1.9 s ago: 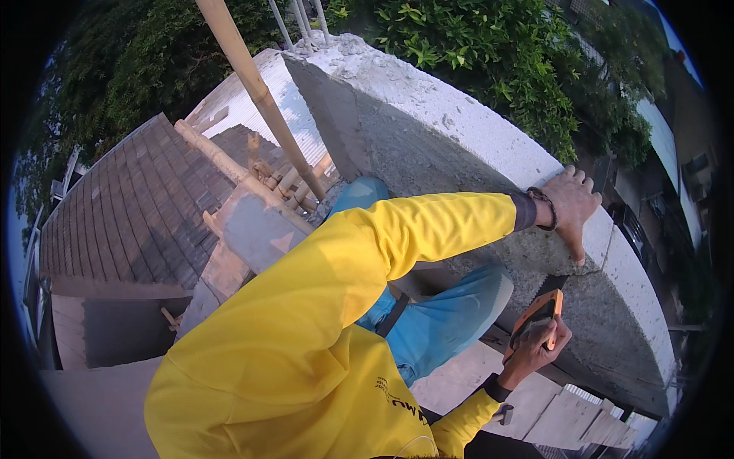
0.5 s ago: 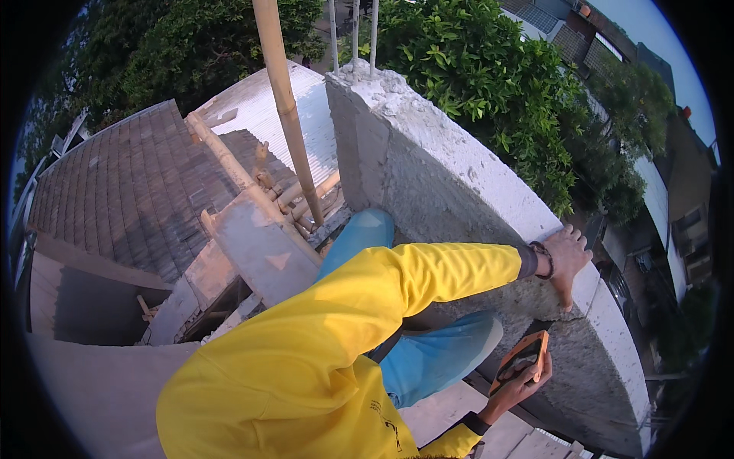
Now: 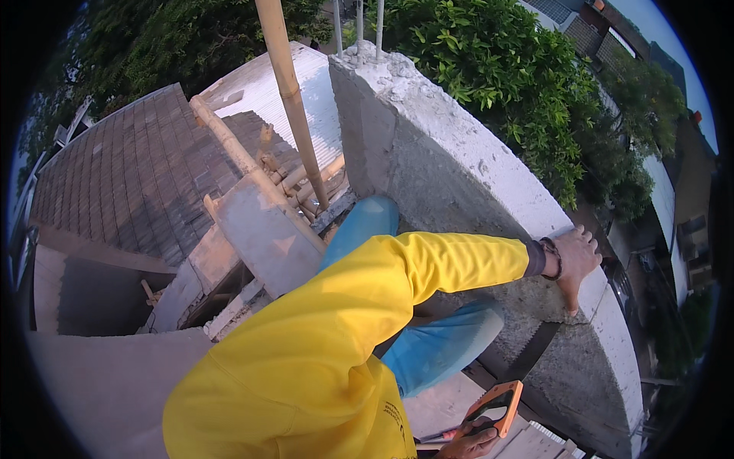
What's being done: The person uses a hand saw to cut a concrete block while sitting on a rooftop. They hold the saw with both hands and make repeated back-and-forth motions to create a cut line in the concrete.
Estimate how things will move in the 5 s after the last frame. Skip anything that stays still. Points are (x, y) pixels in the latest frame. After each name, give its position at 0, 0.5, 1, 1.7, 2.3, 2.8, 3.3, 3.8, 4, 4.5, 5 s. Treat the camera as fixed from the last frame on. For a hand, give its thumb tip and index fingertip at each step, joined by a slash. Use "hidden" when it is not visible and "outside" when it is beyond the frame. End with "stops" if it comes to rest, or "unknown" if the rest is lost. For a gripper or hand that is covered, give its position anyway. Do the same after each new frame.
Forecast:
hand saw with orange handle: (512, 381) (532, 352) (533, 349) (532, 346) (518, 368) (494, 393) (485, 403) (493, 385) (506, 375) (491, 397) (528, 344)
left hand: (565, 312)/(588, 258) (566, 311)/(588, 255) (564, 311)/(588, 257) (564, 316)/(587, 260) (560, 305)/(590, 249) (559, 300)/(591, 246) (558, 296)/(591, 246) (559, 298)/(592, 246) stops
right hand: (508, 411)/(514, 401) (528, 389)/(520, 380) (528, 388)/(530, 379) (533, 367)/(537, 358) (500, 400)/(513, 395) (478, 424)/(492, 418) (462, 435)/(479, 429) (468, 417)/(484, 411) (493, 399)/(506, 393) (478, 426)/(494, 417) (525, 365)/(529, 352)

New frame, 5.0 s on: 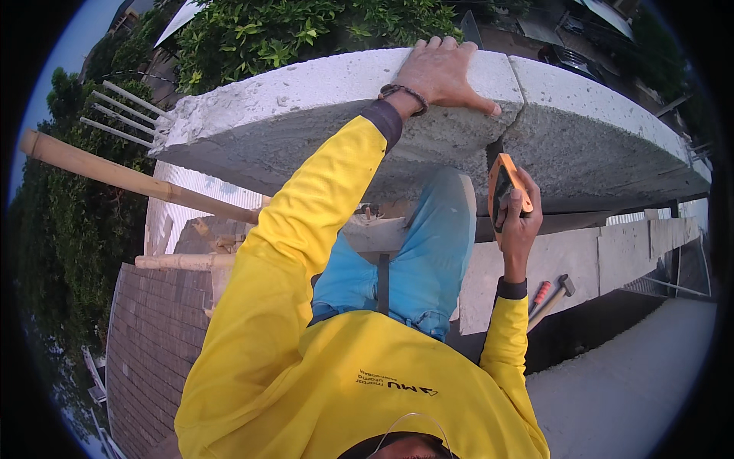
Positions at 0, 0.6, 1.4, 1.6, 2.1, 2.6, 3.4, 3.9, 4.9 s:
hand saw with orange handle: (502, 174) (502, 170) (502, 176) (514, 229) (508, 192) (501, 175) (509, 254) (506, 224) (500, 172)
right hand: (516, 194)/(514, 179) (517, 189)/(509, 183) (505, 211)/(510, 197) (519, 277)/(525, 261) (508, 241)/(512, 227) (505, 217)/(508, 205) (515, 297)/(521, 281) (511, 269)/(515, 255) (515, 205)/(516, 194)

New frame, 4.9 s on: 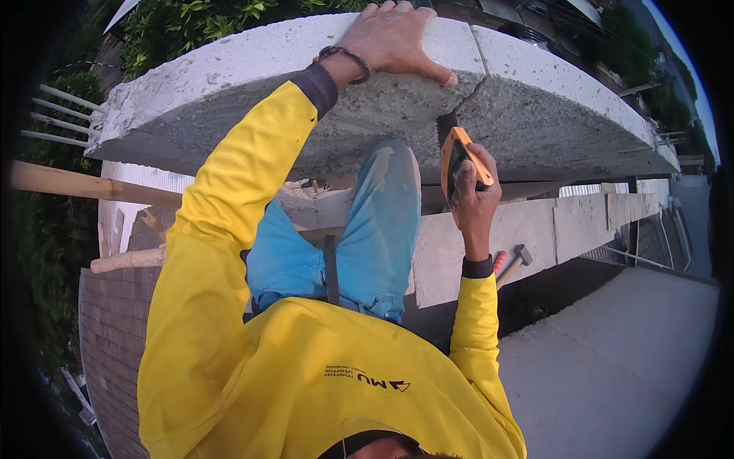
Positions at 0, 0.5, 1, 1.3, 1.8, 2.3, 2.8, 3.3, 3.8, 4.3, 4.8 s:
hand saw with orange handle: (454, 145) (455, 142) (452, 152) (461, 188) (458, 159) (457, 150) (451, 155) (466, 188) (452, 161) (468, 189) (462, 154)
left hand: (443, 86)/(426, 13) (446, 87)/(425, 16) (441, 85)/(425, 14) (447, 87)/(424, 21) (458, 96)/(429, 28) (456, 93)/(429, 27) (461, 89)/(435, 24) (469, 89)/(440, 26) (468, 82)/(441, 25) (462, 84)/(436, 25) (457, 85)/(434, 22)
right hand: (470, 179)/(471, 168) (468, 169)/(468, 158) (468, 193)/(470, 180) (475, 229)/(474, 211) (480, 178)/(482, 163) (474, 151)/(479, 137) (468, 155)/(471, 140) (471, 168)/(472, 152) (471, 157)/(475, 139) (495, 196)/(490, 181) (492, 169)/(488, 159)

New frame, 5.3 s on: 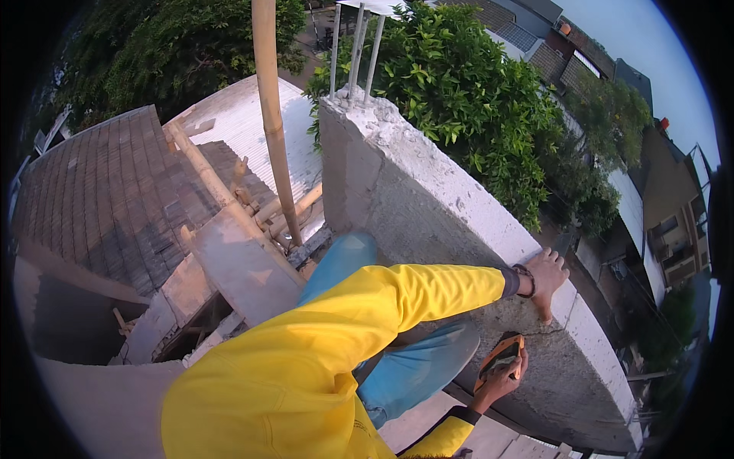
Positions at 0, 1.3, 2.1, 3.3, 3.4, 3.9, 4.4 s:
hand saw with orange handle: (503, 353) (497, 362) (479, 392) (483, 396) (495, 371) (479, 397) (478, 386)
left hand: (541, 321)/(558, 273) (538, 321)/(559, 272) (539, 324)/(559, 271) (534, 314)/(558, 263) (533, 314)/(559, 263) (534, 311)/(560, 263) (536, 305)/(560, 259)
right hand: (519, 361)/(523, 353) (502, 379)/(504, 370) (486, 400)/(485, 392) (481, 411)/(485, 403) (492, 386)/(496, 379) (478, 407)/(482, 401) (459, 410)/(468, 403)

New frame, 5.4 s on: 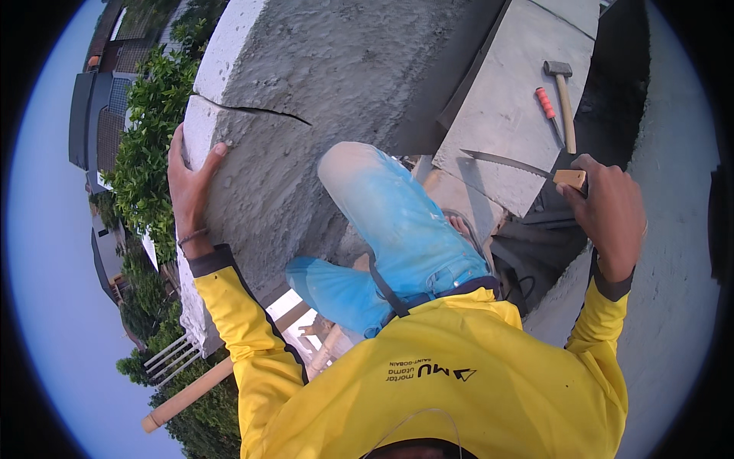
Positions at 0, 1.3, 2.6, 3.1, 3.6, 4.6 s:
hand saw with orange handle: (537, 172) (491, 156) (486, 158) (484, 159) (483, 170) (474, 176)
left hand: (222, 146)/(183, 126) (242, 130)/(189, 118) (240, 164)/(192, 152) (241, 167)/(191, 148) (240, 173)/(188, 149) (230, 186)/(179, 157)
right hand: (569, 190)/(581, 171) (508, 123)/(503, 81) (486, 129)/(477, 86) (480, 128)/(471, 87) (484, 145)/(477, 102) (489, 151)/(486, 115)

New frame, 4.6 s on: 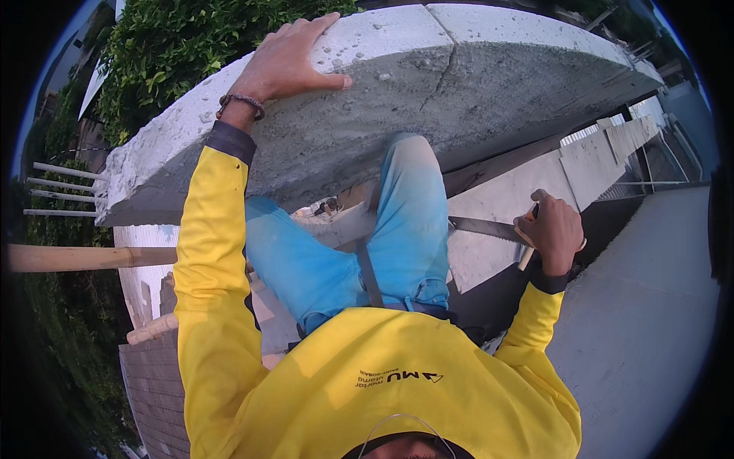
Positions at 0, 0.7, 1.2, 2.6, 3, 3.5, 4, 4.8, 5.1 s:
left hand: (339, 80)/(334, 14) (464, 59)/outside (455, 57)/outside (452, 61)/(435, 1) (454, 58)/(439, 1) stops
right hand: (524, 222)/(537, 201) (515, 224)/(530, 216) (522, 230)/(539, 221) (520, 230)/(536, 220) (526, 231)/(534, 226) (528, 238)/(536, 233) (523, 239)/(538, 231) (519, 233)/(536, 223) (520, 234)/(537, 224)

